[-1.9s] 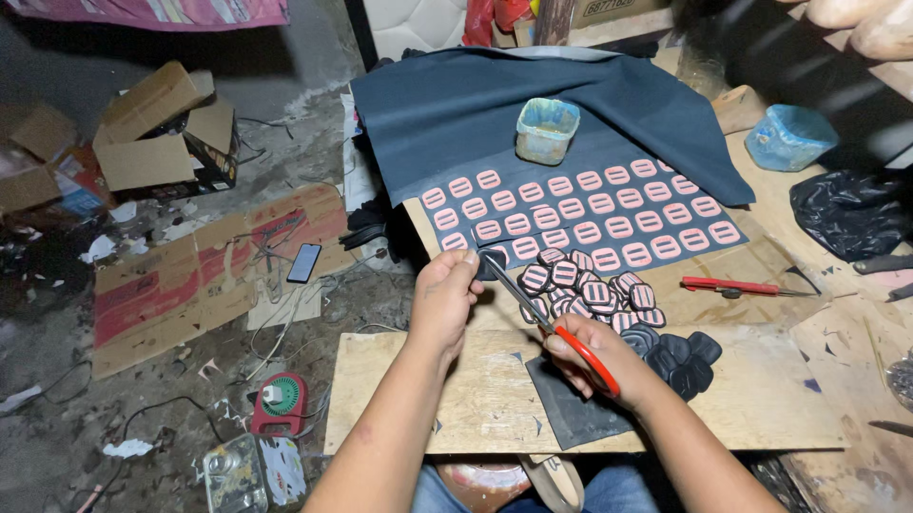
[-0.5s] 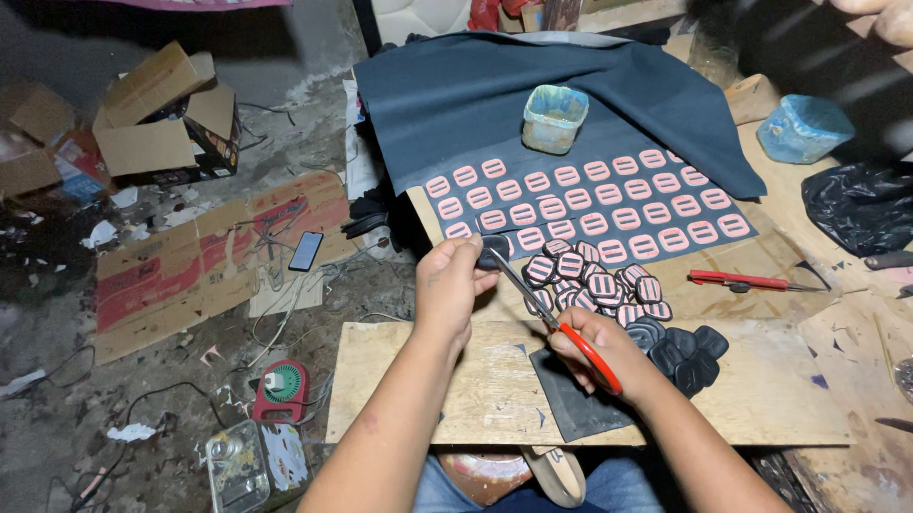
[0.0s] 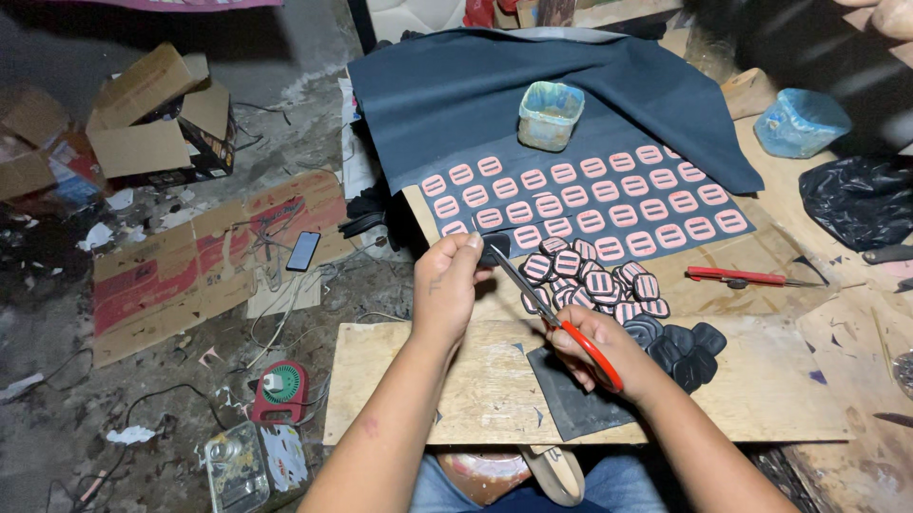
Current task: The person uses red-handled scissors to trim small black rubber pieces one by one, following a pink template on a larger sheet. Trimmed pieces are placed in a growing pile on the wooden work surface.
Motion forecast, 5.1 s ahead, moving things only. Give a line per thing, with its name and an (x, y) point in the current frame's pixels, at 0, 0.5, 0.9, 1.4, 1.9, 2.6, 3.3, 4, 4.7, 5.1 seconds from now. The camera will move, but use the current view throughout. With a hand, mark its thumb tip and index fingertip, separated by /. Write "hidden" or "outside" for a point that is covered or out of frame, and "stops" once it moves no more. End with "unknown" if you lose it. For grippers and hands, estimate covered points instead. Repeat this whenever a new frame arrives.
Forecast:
left hand: (476, 237)/(492, 247) (475, 239)/(489, 252) (475, 250)/(464, 230) (479, 237)/(493, 243) (475, 242)/(486, 241) (479, 243)/(494, 249) (493, 252)/(488, 235) (477, 241)/(489, 245) (474, 235)/(486, 233) (478, 237)/(494, 243)

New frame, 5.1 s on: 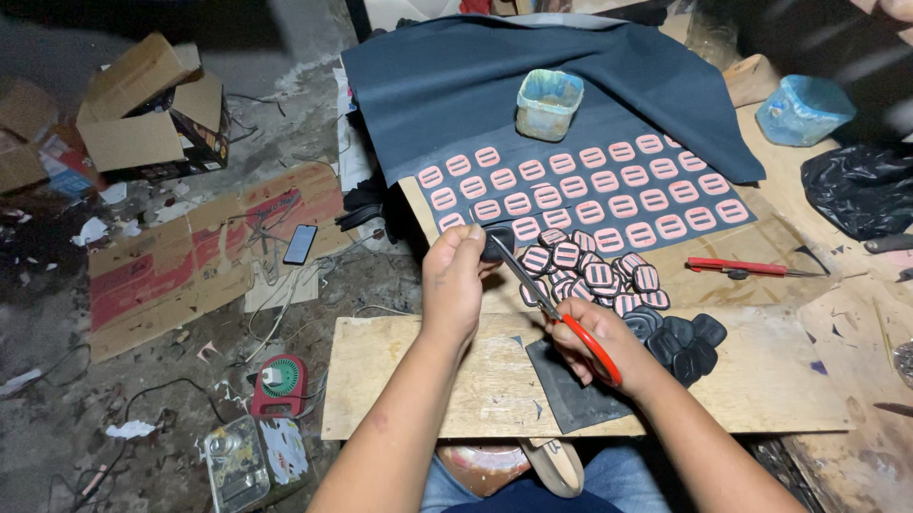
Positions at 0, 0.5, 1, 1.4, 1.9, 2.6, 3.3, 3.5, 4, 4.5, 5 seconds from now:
red-handled scissors: (555, 312) (551, 310) (553, 311) (551, 314) (549, 317) (542, 317) (545, 334) (545, 347) (547, 361) (549, 368) (547, 374)
small black rubber piece: (496, 244) (497, 240) (482, 233) (488, 232) (484, 236) (485, 246) (469, 258) (470, 268) (485, 291) (483, 294) (484, 301)
left hand: (476, 229)/(492, 235) (481, 237)/(490, 235) (476, 239)/(472, 217) (481, 243)/(480, 227) (477, 248)/(473, 233) (478, 245)/(473, 237) (460, 259)/(452, 249) (459, 271)/(453, 262) (469, 294)/(467, 285) (472, 299)/(465, 290) (473, 302)/(467, 295)
right hand: (553, 328)/(555, 334) (548, 327)/(556, 335) (552, 329)/(557, 332) (548, 332)/(557, 336) (543, 336)/(553, 335) (533, 340)/(549, 339) (537, 366)/(551, 355) (552, 383)/(578, 365) (546, 403)/(571, 365) (550, 411)/(574, 385) (547, 411)/(565, 383)

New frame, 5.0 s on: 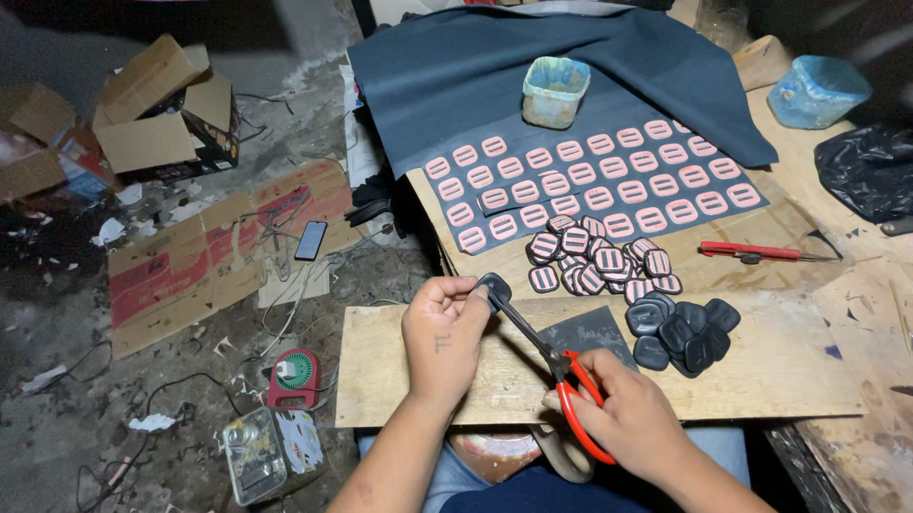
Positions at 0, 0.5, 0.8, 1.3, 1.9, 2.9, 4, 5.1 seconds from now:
red-handled scissors: (558, 362) (557, 366) (555, 367) (562, 367) (683, 303) (612, 355) (581, 366) (587, 370)
small black rubber piece: hidden hidden hidden hidden hidden (548, 272) (531, 280) (527, 284)
left hand: (482, 292)/(477, 285) (481, 294)/(479, 286) (485, 296)/(480, 289) (485, 298)/(480, 287) (596, 317)/(596, 309) (539, 270)/(534, 266) (515, 278)/(522, 284) (511, 279)/(516, 274)
right hand: (558, 399)/(576, 371) (555, 400)/(573, 387) (556, 401)/(574, 392) (554, 400)/(587, 395) (670, 338)/(683, 318) (629, 372)/(603, 381) (588, 384)/(584, 396) (592, 389)/(580, 395)

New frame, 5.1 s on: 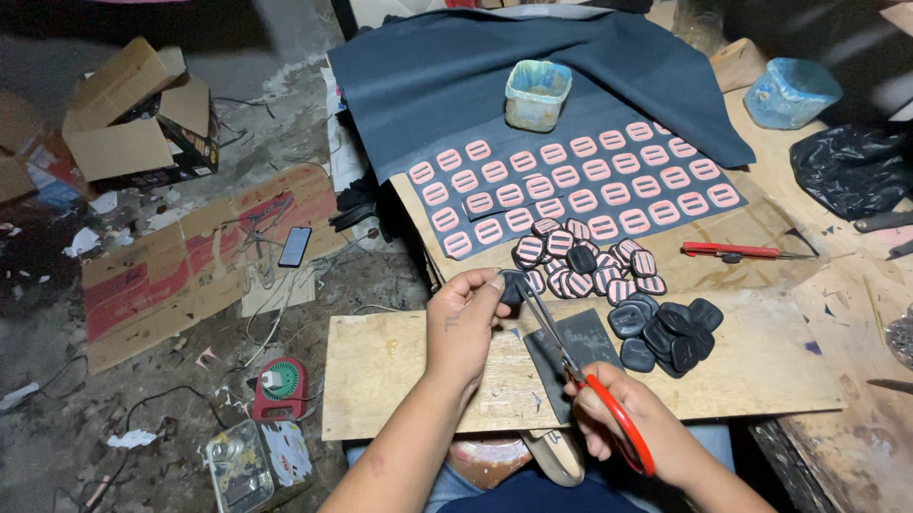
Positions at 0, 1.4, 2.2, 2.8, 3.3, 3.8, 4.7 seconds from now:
left hand: (498, 283)/(502, 278) (502, 295)/(499, 279) (491, 280)/(508, 300) (494, 284)/(504, 302) (497, 287)/(503, 298) (496, 290)/(510, 305) (496, 297)/(495, 275)
right hand: (581, 391)/(569, 397) (582, 398)/(569, 408) (584, 395)/(580, 407) (575, 406)/(587, 412) (588, 394)/(571, 408) stops

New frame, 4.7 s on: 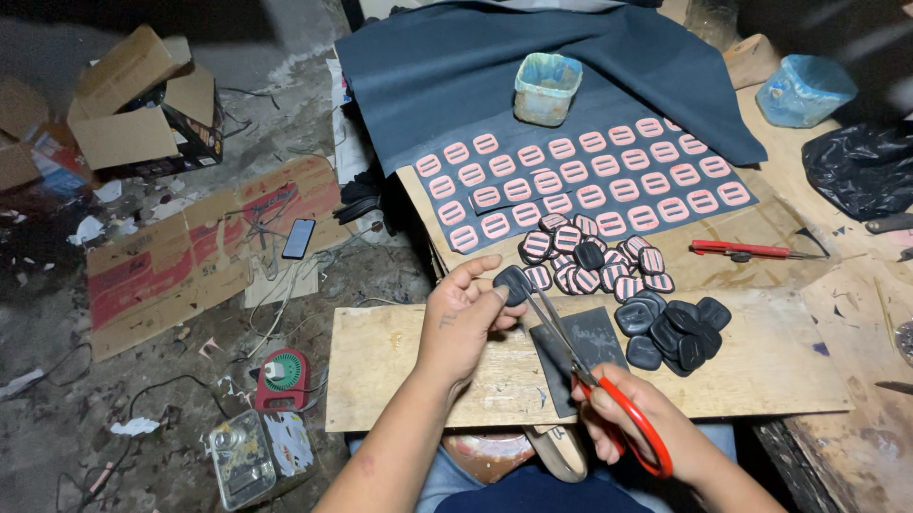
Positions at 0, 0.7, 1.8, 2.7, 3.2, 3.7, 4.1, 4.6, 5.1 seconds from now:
red-handled scissors: (582, 372) (577, 372) (614, 376) (653, 358) (578, 390) (580, 390) stops
small black rubber piece: (512, 286) (520, 296) (589, 315) (701, 302) stops
left hand: (501, 292)/(500, 270) (500, 280)/(512, 288) (578, 304)/(583, 299) (632, 268)/(637, 256) (519, 310)/(516, 276) (511, 307)/(506, 290) (504, 297)/(509, 288) (509, 299)/(516, 290) (511, 305)/(514, 288)
right hand: (592, 390)/(580, 400) (597, 389)/(578, 405) (609, 406)/(608, 393) (650, 388)/(639, 387) (589, 413)/(578, 421) (589, 410)/(578, 419) (598, 400)/(581, 415) (586, 405)/(593, 416) (594, 403)/(581, 414)

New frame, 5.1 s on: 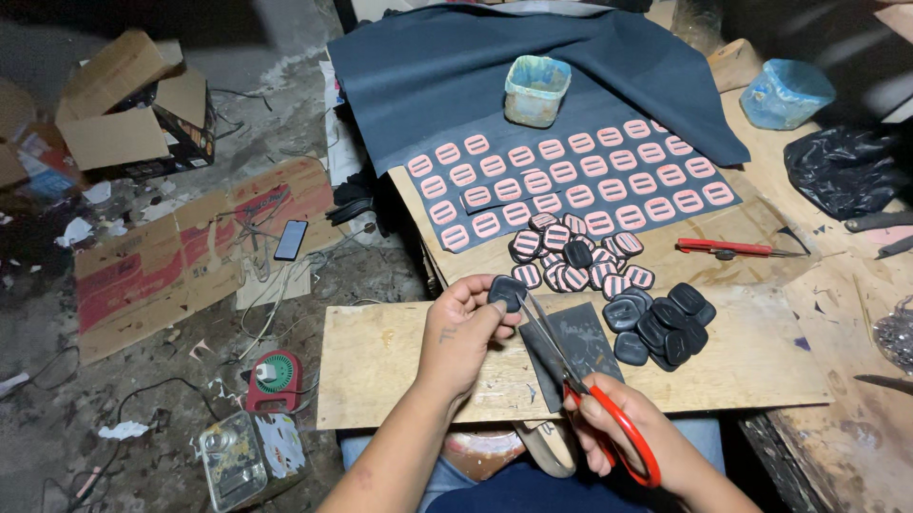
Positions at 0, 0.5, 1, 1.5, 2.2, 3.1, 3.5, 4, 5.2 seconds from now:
left hand: (502, 303)/(505, 286) (494, 289)/(505, 293) (496, 281)/(511, 297) (497, 282)/(510, 301) (500, 302)/(500, 282) (499, 305)/(498, 292) (500, 303)/(498, 294) (489, 298)/(492, 276) (497, 291)/(504, 297)
right hand: (584, 399)/(572, 410) (596, 390)/(567, 413) (583, 393)/(567, 406) (577, 401)/(578, 414) (563, 407)/(575, 404) (563, 412)/(578, 396) (563, 415)/(575, 401) (565, 424)/(580, 410) (580, 401)/(568, 407)

